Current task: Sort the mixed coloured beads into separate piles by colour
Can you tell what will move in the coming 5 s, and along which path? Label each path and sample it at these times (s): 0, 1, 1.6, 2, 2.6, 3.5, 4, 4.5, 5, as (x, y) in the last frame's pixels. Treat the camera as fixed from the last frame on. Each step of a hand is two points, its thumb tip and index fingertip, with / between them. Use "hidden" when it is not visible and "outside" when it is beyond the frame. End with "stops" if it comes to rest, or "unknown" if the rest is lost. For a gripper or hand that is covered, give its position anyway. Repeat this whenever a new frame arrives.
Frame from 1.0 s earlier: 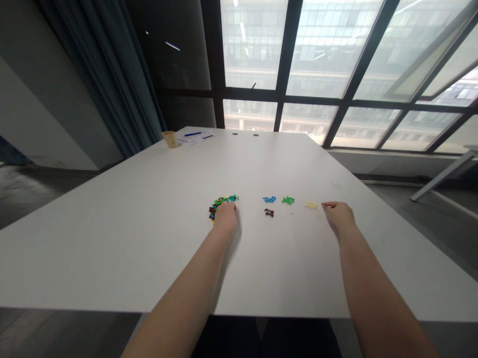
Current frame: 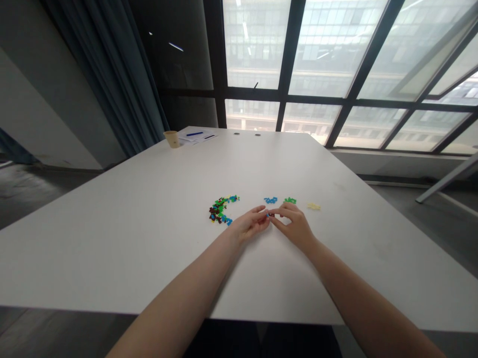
small blue bead: (267, 213) (270, 211) (275, 207) (277, 204) (273, 197) hidden hidden hidden hidden
left hand: (268, 213)/(266, 208) (268, 215)/(267, 207) (272, 214)/(269, 206) (249, 203)/(251, 201) (236, 213)/(240, 214) (231, 226)/(234, 223) (232, 211)/(236, 209) (268, 209)/(268, 205) (273, 215)/(269, 208)
right hand: (271, 217)/(267, 213) (276, 213)/(269, 212) (275, 215)/(271, 215) (279, 204)/(277, 205) (274, 195)/(272, 197) (299, 201)/(296, 202) (301, 199)/(298, 200) (280, 209)/(276, 209) (273, 213)/(270, 211)

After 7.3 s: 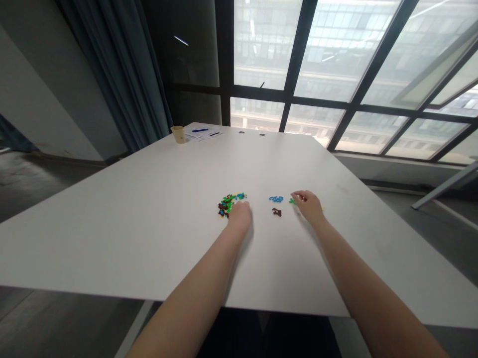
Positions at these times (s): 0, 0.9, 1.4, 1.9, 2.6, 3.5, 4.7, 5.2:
left hand: (250, 212)/(255, 212) (263, 207)/(265, 207) (276, 209)/(277, 208) (279, 212)/(281, 207) (277, 209)/(278, 205) (246, 200)/(250, 200) (276, 206)/(273, 201) (276, 208)/(273, 201)
right hand: (294, 194)/(292, 196) (301, 200)/(298, 202) (294, 204)/(290, 205) (293, 205)/(289, 206) (281, 205)/(277, 205) (287, 192)/(286, 193) (281, 207)/(277, 205) (279, 208)/(276, 208)

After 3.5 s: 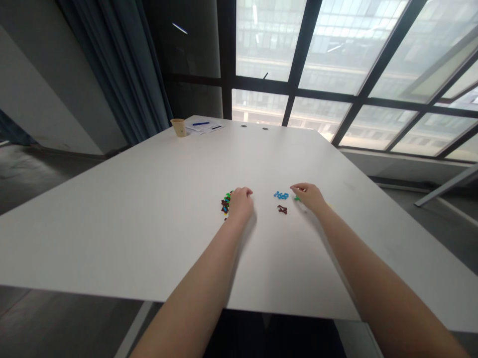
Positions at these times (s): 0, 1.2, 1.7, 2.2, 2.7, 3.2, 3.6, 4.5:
small yellow bead: hidden (281, 202) (283, 203) (332, 206) hidden hidden hidden hidden
left hand: (251, 197)/(254, 197) (283, 204)/(279, 198) (283, 206)/(279, 198) (272, 201)/(270, 193) (243, 188)/(244, 183) (243, 198)/(245, 194) (242, 199)/(244, 197) (278, 205)/(276, 197)
right hand: (294, 189)/(291, 190) (288, 205)/(283, 203) (286, 206)/(283, 205) (335, 206)/(334, 204) (343, 194)/(341, 193) (334, 194)/(332, 194) (333, 193)/(331, 194) (316, 194)/(313, 195)

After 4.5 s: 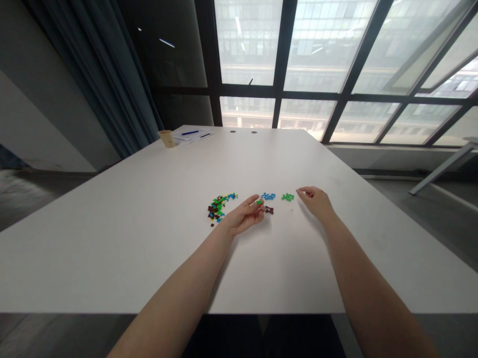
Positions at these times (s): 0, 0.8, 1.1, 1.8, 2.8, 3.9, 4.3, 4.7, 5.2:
small green bead: (259, 202) (273, 202) (296, 201) (293, 197) hidden hidden hidden hidden hidden
small blue bead: hidden hidden hidden hidden hidden (265, 202) (265, 203) (266, 203) (278, 201)
left hand: (260, 206)/(258, 198) (264, 206)/(264, 201) (261, 202)/(258, 199) (232, 197)/(232, 198) (230, 208)/(234, 206) (264, 205)/(264, 204) (261, 204)/(264, 203) (262, 205)/(263, 203) (250, 202)/(253, 198)
right hand: (299, 192)/(298, 193) (274, 202)/(272, 201) (298, 200)/(296, 199) (296, 200)/(293, 196) (292, 196)/(290, 195) (269, 204)/(266, 202) (268, 205)/(266, 201) (271, 203)/(268, 202) (279, 200)/(279, 201)

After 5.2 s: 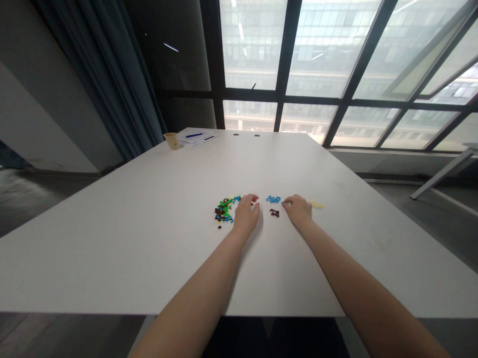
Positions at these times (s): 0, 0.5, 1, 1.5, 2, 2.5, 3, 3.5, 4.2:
small dark brown bead: hidden hidden hidden hidden (267, 203) (268, 208) (271, 210) (283, 212) (280, 215)
left hand: (257, 205)/(259, 201) (234, 201)/(238, 197) (238, 203)/(239, 198) (239, 204)/(242, 205) (264, 202)/(266, 202) (266, 207)/(267, 206) (270, 211)/(274, 205) (235, 201)/(238, 196) (232, 204)/(235, 205)
right hand: (284, 204)/(284, 204) (283, 198)/(282, 200) (301, 199)/(299, 200) (297, 200)/(295, 201) (296, 199)/(293, 201) (294, 200)/(291, 202) (271, 214)/(267, 211) (285, 214)/(282, 213) (290, 205)/(287, 204)

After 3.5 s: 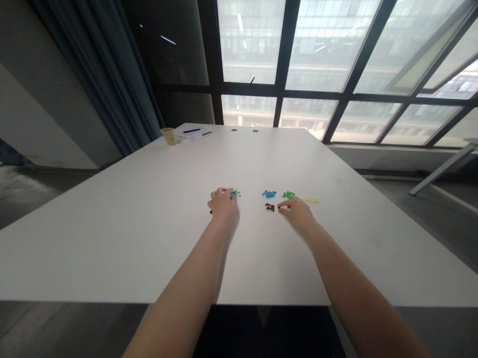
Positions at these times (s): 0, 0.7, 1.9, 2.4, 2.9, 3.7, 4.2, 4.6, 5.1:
small blue bead: hidden hidden (264, 202) (266, 201) (282, 197) (277, 195) hidden hidden hidden
left hand: (231, 195)/(234, 191) (228, 198)/(232, 200) (263, 204)/(262, 200) (263, 204)/(263, 199) (241, 192)/(241, 184) (234, 199)/(239, 199) (234, 200)/(235, 201) (247, 195)/(248, 195) (267, 201)/(265, 196)
right hand: (280, 209)/(277, 208) (285, 199)/(283, 199) (268, 205)/(265, 201) (269, 204)/(267, 201) (283, 197)/(283, 198) (280, 195)/(279, 197) (295, 192)/(291, 193) (297, 190)/(293, 191) (290, 191)/(287, 193)

